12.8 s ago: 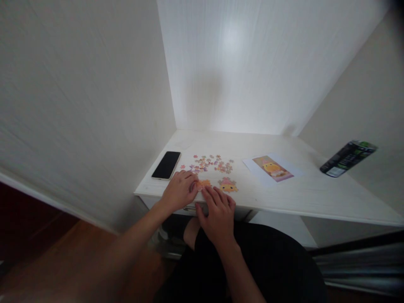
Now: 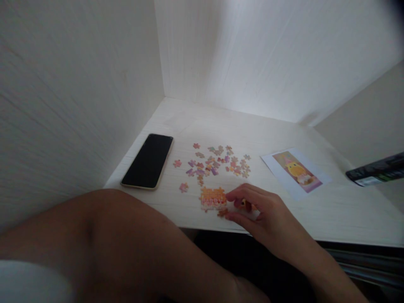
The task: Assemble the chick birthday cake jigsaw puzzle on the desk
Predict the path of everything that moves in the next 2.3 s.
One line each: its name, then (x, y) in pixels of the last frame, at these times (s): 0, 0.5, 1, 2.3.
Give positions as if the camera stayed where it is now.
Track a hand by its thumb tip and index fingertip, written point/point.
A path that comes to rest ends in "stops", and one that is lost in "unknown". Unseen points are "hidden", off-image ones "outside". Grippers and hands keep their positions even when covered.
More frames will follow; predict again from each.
right hand: (229, 213)/(226, 203) (232, 216)/(227, 217) (234, 221)/(233, 222) (232, 221)/(224, 218)

